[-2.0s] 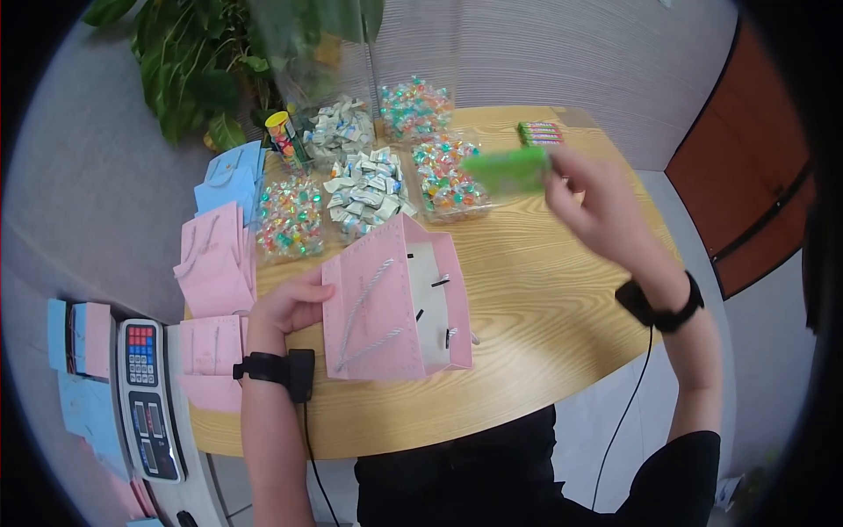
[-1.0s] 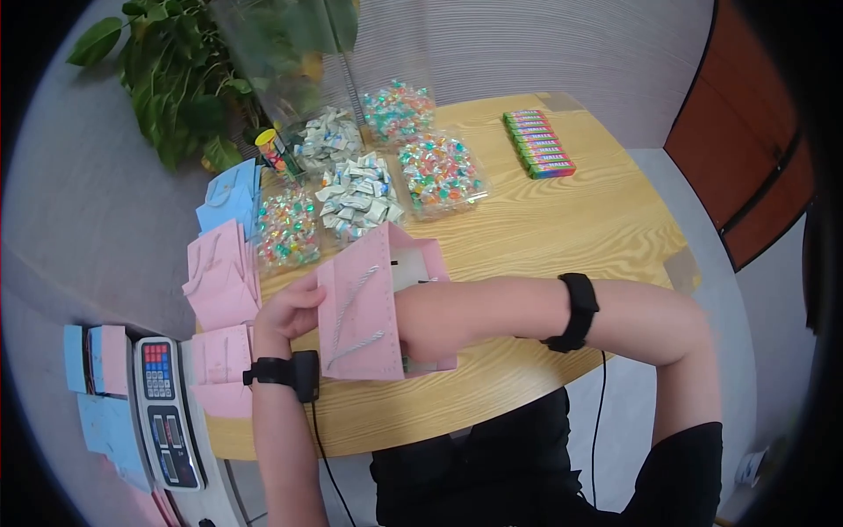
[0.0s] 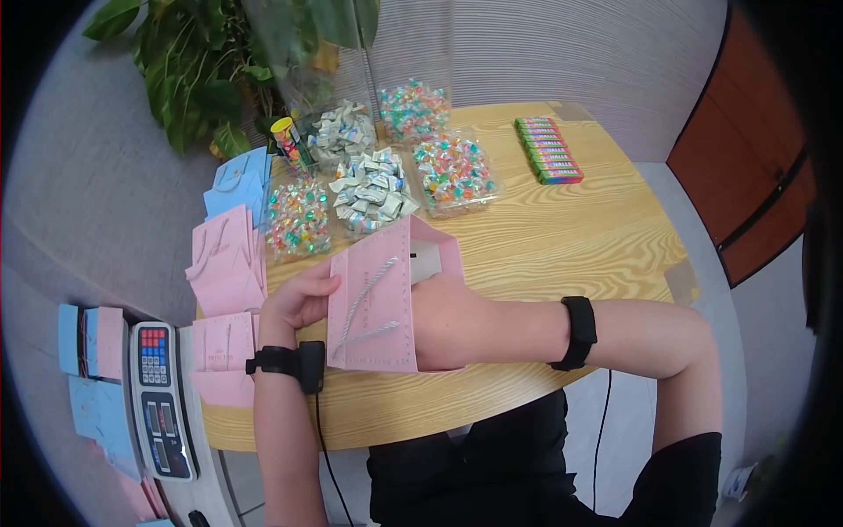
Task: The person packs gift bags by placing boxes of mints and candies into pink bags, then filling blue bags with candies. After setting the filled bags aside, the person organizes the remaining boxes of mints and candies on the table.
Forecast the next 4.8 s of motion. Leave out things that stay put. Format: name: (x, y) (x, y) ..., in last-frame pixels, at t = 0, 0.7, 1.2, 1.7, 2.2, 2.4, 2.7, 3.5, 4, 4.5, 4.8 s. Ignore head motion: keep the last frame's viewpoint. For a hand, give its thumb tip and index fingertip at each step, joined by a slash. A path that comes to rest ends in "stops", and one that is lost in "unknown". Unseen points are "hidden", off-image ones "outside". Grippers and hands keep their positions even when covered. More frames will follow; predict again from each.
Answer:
pink paper gift bag: (390, 298) (391, 296) (388, 297) (409, 285) (425, 284) (423, 287) (430, 286) (451, 288) (513, 273) (597, 251) (651, 173)
left hand: (337, 281)/(362, 254) (336, 278)/(361, 252) (338, 277)/(363, 252) (349, 284)/(363, 243) (342, 298)/(358, 248) (378, 341)/(376, 236) (400, 330)/(389, 228) (429, 326)/(403, 271) (491, 316)/(462, 277) (573, 289)/(542, 251) (633, 196)/(609, 165)
right hand: (395, 357)/(385, 334) (409, 362)/(390, 345) (423, 303)/(407, 282) (471, 237)/(450, 222) (503, 303)/(469, 188) (478, 294)/(437, 190) (469, 295)/(447, 211) (485, 308)/(490, 262) (536, 297)/(548, 260) (610, 282)/(599, 223) (649, 210)/(646, 175)

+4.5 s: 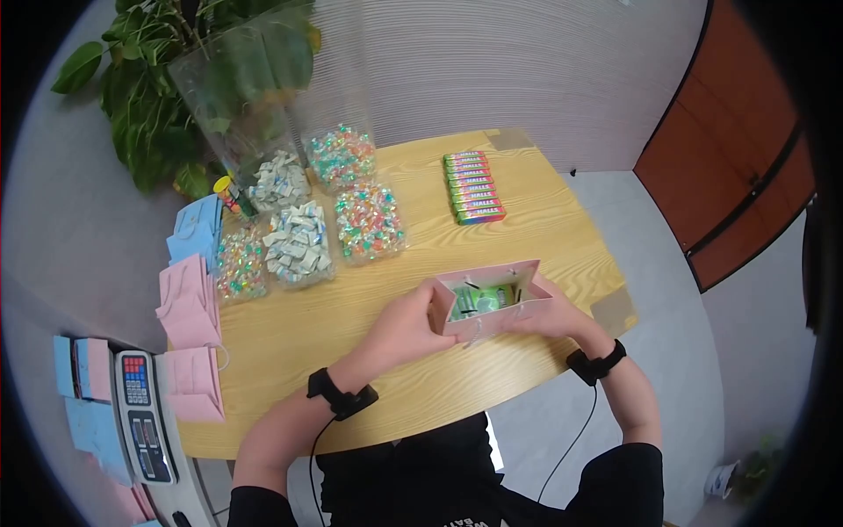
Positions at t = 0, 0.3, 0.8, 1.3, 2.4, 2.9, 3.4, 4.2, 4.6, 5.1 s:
pink paper gift bag: (489, 303) (565, 218) (548, 165) (537, 154) stops
pink paper gift bag: (195, 383) (195, 383) (195, 383) (195, 383) (195, 383) (195, 383) (192, 385) (234, 287) (267, 218) (259, 241)
left hand: (462, 338)/(439, 301) (540, 243)/(518, 211) (525, 185)/(512, 167) (516, 177)/(494, 147) (324, 376)/(312, 361) (305, 383)/(297, 375) (177, 397)/(157, 393) (219, 319)/(177, 303) (224, 231)/(212, 211) (205, 233)/(221, 207)
right hand: (509, 329)/(503, 270) (567, 250)/(569, 213) (550, 191)/(557, 183) (543, 192)/(556, 187) (319, 357)/(324, 342) (320, 360)/(321, 346) (202, 378)/(197, 344) (266, 328)/(267, 298) (298, 255)/(302, 232) (301, 310)/(305, 290)

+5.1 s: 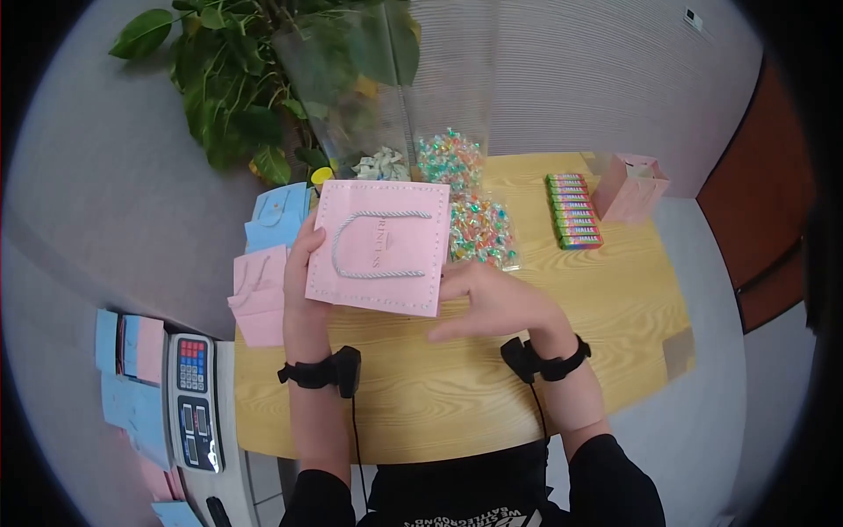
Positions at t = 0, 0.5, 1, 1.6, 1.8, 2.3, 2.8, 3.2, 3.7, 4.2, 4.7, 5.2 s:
pink paper gift bag: (379, 248) (441, 251) (438, 289) (346, 359) (387, 356) (428, 352) (426, 338) (423, 337) (414, 335) (419, 331) (422, 333) (431, 331)
Halls candy stick: (580, 242) (580, 242) (580, 242) (580, 242) (580, 242) (577, 243) (585, 259) (513, 319) hidden hidden hidden hidden
left hand: (318, 231)/(332, 203) (381, 246)/(393, 220) (383, 277)/(388, 252) (289, 333)/(316, 325) (347, 334)/(362, 330) (385, 329)/(399, 309) (377, 323)/(394, 304) (375, 324)/(394, 304) (374, 327)/(391, 304) (376, 325)/(394, 299) stops
right hand: (433, 330)/(436, 309) (463, 258)/(448, 230) (437, 313)/(417, 289) (553, 243)/(552, 216) (594, 239)/(600, 216) (588, 254)/(588, 236) (597, 275)/(595, 259) (545, 323)/(539, 309) (441, 333)/(429, 314) (420, 343)/(413, 328) (406, 355)/(393, 349) (575, 220)/(571, 207)

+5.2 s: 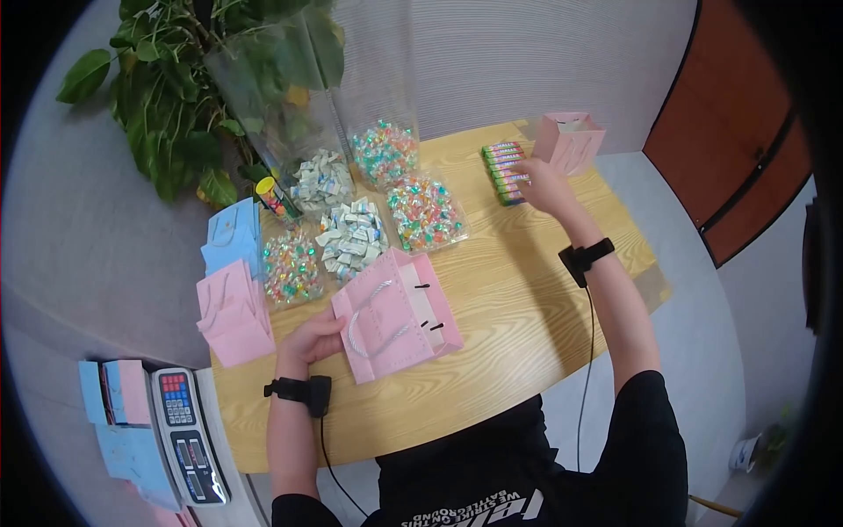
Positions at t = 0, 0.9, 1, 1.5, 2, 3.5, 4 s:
Halls candy stick: (514, 198) (436, 287) hidden hidden hidden hidden hidden
Halls candy stick: (510, 188) (510, 188) (510, 188) (510, 188) (510, 188) (528, 214) hidden
right hand: (514, 183)/(508, 172) (457, 302)/(453, 283) (415, 314)/(408, 293) (367, 316)/(350, 321) (376, 333)/(359, 328) (541, 224)/(543, 216) (427, 315)/(430, 296)

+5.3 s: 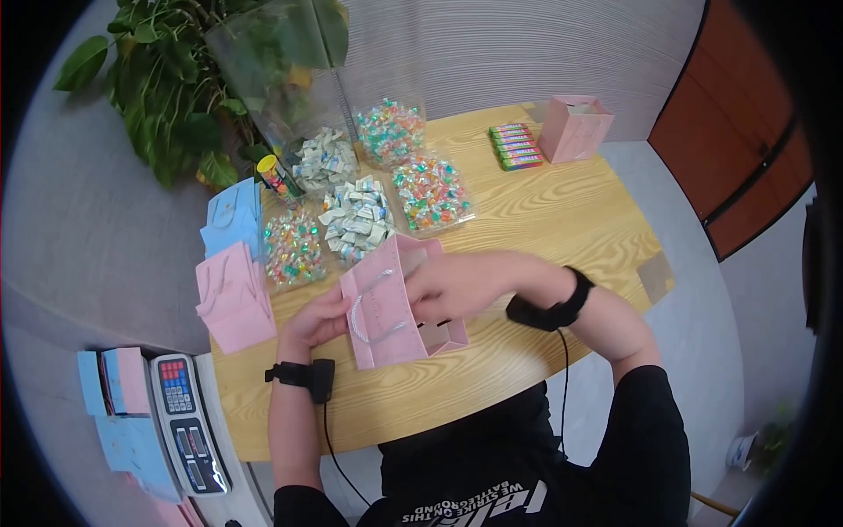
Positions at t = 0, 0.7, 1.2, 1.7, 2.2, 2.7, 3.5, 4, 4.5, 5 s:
Halls candy stick: (522, 162) (515, 167) (525, 187) (529, 197) (475, 245) (399, 310) (399, 310) (399, 310) (399, 310) hidden
Halls candy stick: (519, 153) (519, 153) (519, 153) (519, 153) (519, 153) (519, 153) (516, 166) (530, 191) (414, 296) (390, 283)
right hand: (423, 328)/(408, 321) (524, 171)/(514, 159) (534, 187)/(523, 176) (546, 205)/(544, 194) (399, 316)/(388, 301) (406, 280)/(393, 269) (528, 170)/(521, 161) (540, 198)/(540, 187) (432, 314)/(413, 294) (409, 341)/(403, 334)

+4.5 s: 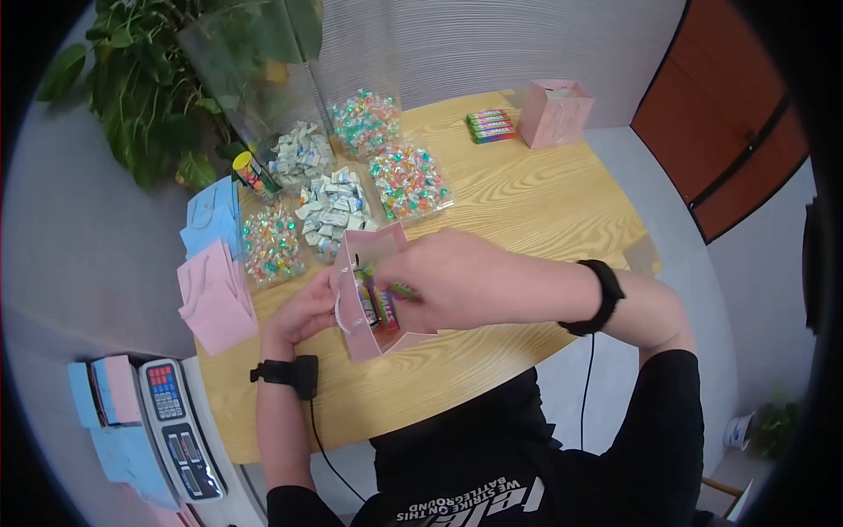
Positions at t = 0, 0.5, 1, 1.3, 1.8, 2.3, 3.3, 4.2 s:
Halls candy stick: (391, 286) (369, 275) (374, 269) (384, 292) (384, 292) (384, 292) hidden hidden
Halls candy stick: (495, 134) (495, 134) (495, 134) (494, 135) (491, 135) (490, 164) hidden (385, 296)
right hand: (409, 303)/(389, 283) (390, 332)/(384, 326) (400, 324)/(398, 324) (437, 154)/(427, 151) (513, 140)/(497, 122) (508, 161)/(504, 155) (371, 323)/(363, 313) (383, 247)/(378, 255)

